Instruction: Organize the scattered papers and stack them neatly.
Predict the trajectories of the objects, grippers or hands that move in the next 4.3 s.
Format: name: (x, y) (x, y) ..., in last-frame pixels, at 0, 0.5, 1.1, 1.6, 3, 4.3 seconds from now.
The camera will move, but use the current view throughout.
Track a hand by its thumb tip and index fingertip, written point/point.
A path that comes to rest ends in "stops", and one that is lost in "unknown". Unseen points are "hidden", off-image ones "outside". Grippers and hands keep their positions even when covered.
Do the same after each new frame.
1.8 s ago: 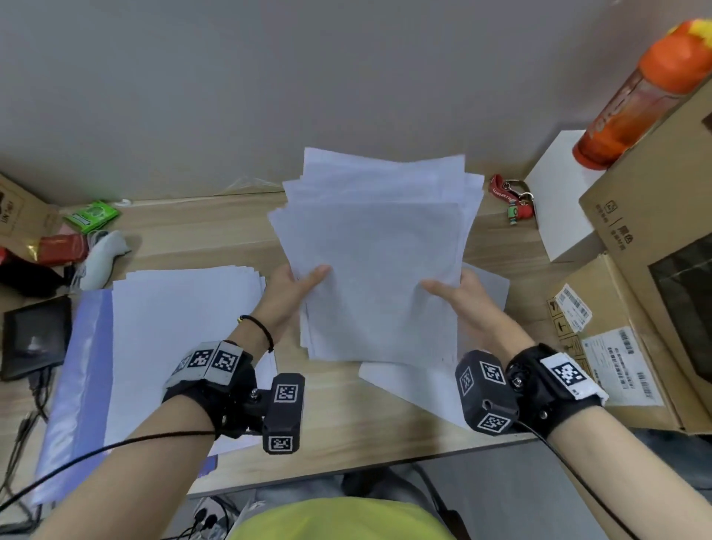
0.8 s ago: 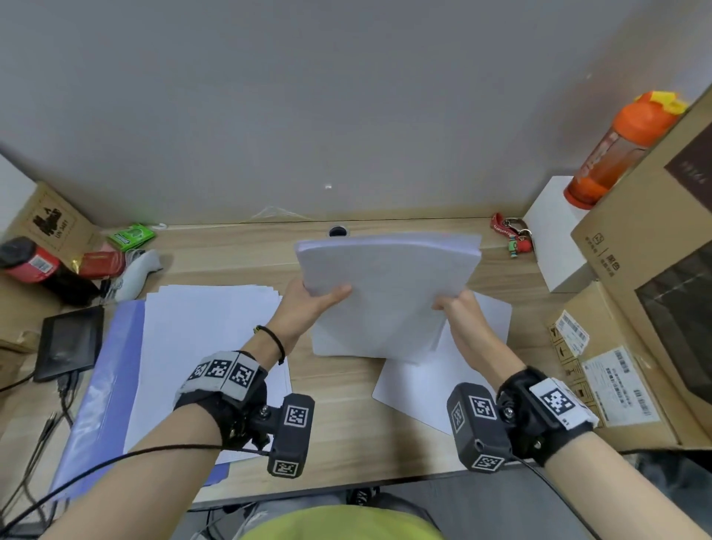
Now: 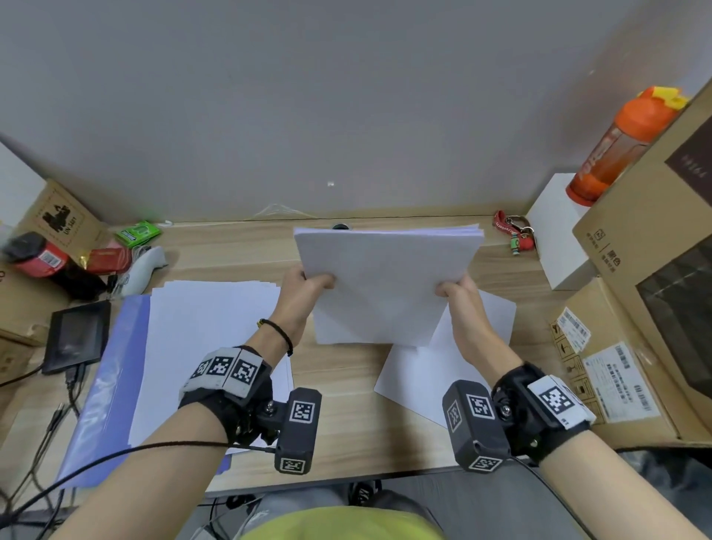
stack of white papers: (385, 284) (385, 307) (314, 346) (259, 368) (247, 357) (247, 357)
single white paper sheet: (436, 363) (436, 363) (436, 363) (436, 363) (423, 345) (255, 338)
left hand: (333, 284)/(341, 270) (324, 321)/(336, 303) (243, 336)/(250, 316) (168, 358)/(160, 340) (356, 351)/(360, 339) (237, 356)/(225, 350)
right hand: (440, 294)/(433, 270) (433, 326)/(421, 299) (339, 329)/(338, 315) (265, 365)/(283, 351) (460, 386)/(464, 368) (325, 355)/(327, 344)

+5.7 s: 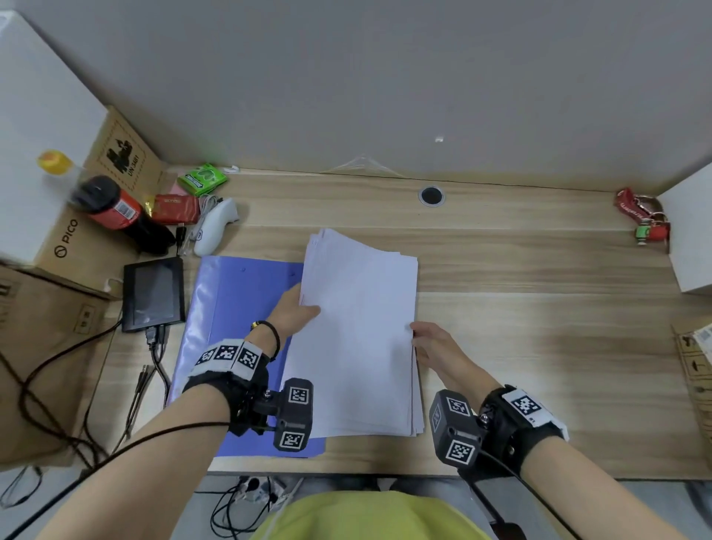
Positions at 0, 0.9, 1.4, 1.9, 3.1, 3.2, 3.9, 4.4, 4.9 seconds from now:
stack of white papers: (358, 337) (437, 277) (433, 279) (444, 256) (428, 273) (434, 254) (431, 227) (420, 261) (431, 274)
left hand: (321, 306)/(323, 285) (391, 289)/(407, 258) (376, 288)/(404, 254) (395, 265)/(402, 247) (384, 295)/(394, 271) (387, 281)/(398, 259) (376, 266)/(386, 242) (366, 283)/(372, 283) (372, 265)/(387, 256)
right hand: (411, 342)/(405, 328) (526, 302)/(522, 282) (528, 299)/(529, 288) (540, 268)/(541, 260) (496, 308)/(501, 300) (507, 296)/(511, 285) (496, 281)/(490, 252) (485, 301)/(470, 291) (485, 300)/(471, 297)

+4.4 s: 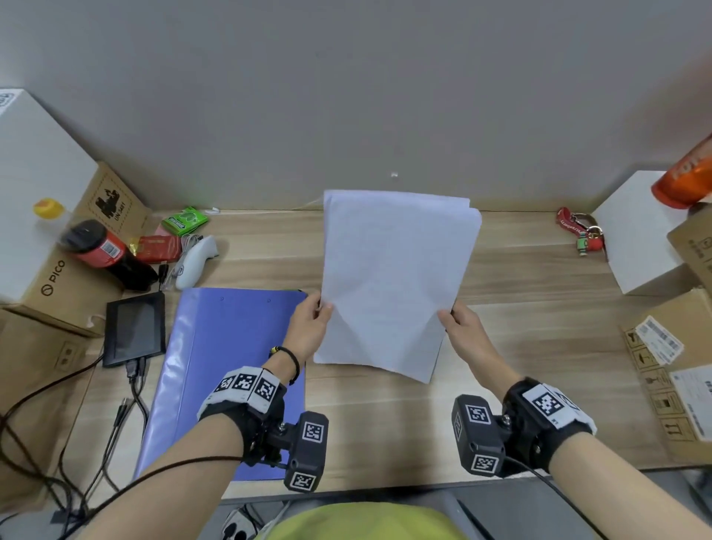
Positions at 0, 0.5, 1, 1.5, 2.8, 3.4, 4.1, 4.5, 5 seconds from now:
stack of white papers: (392, 284) (401, 295) (439, 288) (396, 300) (399, 305) (410, 319) (396, 318) (403, 295) (436, 276)
left hand: (334, 300)/(340, 301) (336, 282)/(349, 273) (335, 303)/(333, 297) (336, 323)/(337, 307) (320, 312)/(323, 296) (339, 324)/(342, 314) (341, 328)/(337, 317) (362, 326)/(360, 315) (362, 304)/(349, 285)
right hand: (441, 309)/(428, 301) (439, 307)/(428, 306) (458, 312)/(451, 304) (429, 330)/(424, 320) (487, 307)/(481, 297) (481, 334)/(475, 324) (485, 323)/(474, 327) (429, 322)/(412, 321) (477, 321)/(467, 300)

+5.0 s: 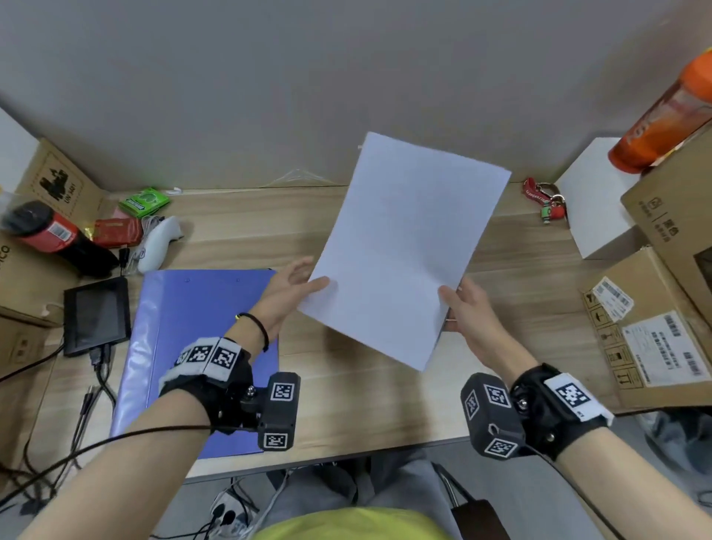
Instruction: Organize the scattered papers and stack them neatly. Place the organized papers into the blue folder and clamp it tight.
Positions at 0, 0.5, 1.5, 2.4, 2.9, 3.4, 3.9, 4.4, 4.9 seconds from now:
stack of white papers: (403, 247) (405, 237) (406, 275) (446, 242) (440, 236) stops
blue folder: (200, 334) (200, 334) (200, 334) (200, 334) (200, 334) (200, 334) (211, 358) (262, 353) (332, 324)
left hand: (329, 277)/(316, 259) (351, 258)/(344, 232) (365, 297)/(373, 288) (315, 317)/(323, 318) (316, 322)/(326, 319) (261, 322)/(267, 318) (158, 373)/(134, 358) (226, 342)/(220, 339) (300, 320)/(269, 295)
right hand: (441, 288)/(431, 268) (444, 282)/(440, 256) (473, 307)/(450, 308) (453, 299)/(451, 294) (458, 281)/(446, 293) (400, 332)/(392, 335) (294, 356)/(287, 357) (330, 351)/(320, 356) (392, 322)/(373, 303)

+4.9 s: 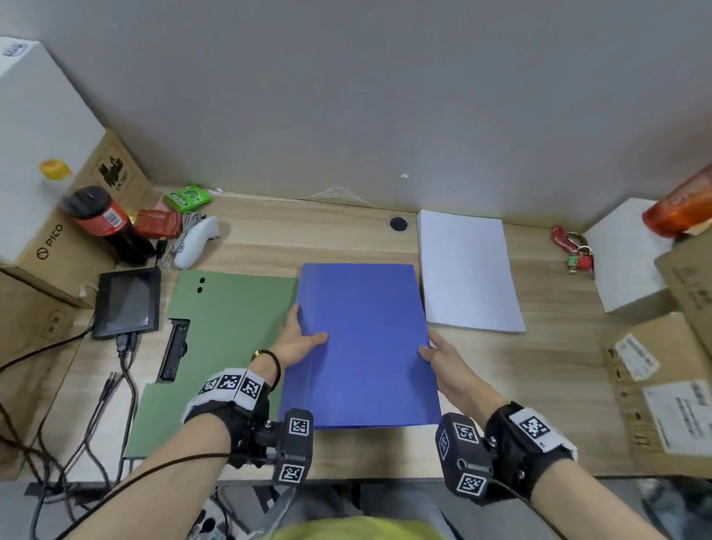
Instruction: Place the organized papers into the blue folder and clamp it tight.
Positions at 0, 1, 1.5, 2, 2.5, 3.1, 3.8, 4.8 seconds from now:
blue folder: (362, 344) (301, 342) (302, 340) (275, 340) stops
left hand: (327, 335)/(298, 305) (190, 303)/(198, 265) (262, 345)/(262, 320) (266, 344)/(269, 326) (391, 305)/(392, 301) (428, 310)/(426, 307) (434, 311)/(438, 307) (429, 291)/(419, 288)
right hand: (420, 350)/(403, 328) (365, 335)/(356, 331) (421, 369)/(410, 357) (422, 368)/(410, 356) (485, 352)/(472, 345) (520, 332)/(519, 327) (523, 319)/(511, 316) (521, 323)/(515, 310)

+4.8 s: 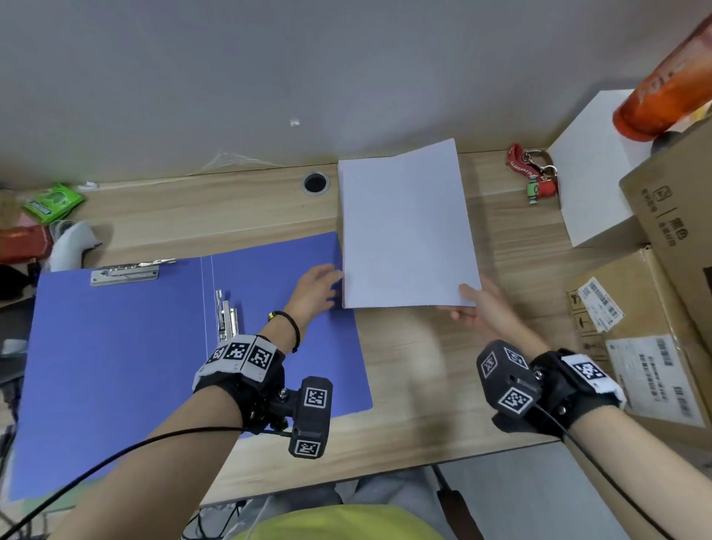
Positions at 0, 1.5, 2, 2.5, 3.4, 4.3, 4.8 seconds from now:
thin sheaf of white papers: (407, 230) (326, 387) (321, 381) (288, 373) (277, 367) (279, 359) (281, 361)
left hand: (340, 271)/(336, 266) (233, 344)/(214, 319) (236, 340)/(220, 320) (232, 365)/(219, 339) (227, 354)/(215, 324) (197, 379)/(199, 374) (209, 387)/(200, 380)
right hand: (457, 288)/(451, 273) (374, 370)/(366, 369) (369, 373)/(360, 369) (323, 364)/(332, 360) (321, 358)/(321, 346) (324, 354)/(328, 341) (326, 354)/(335, 342)

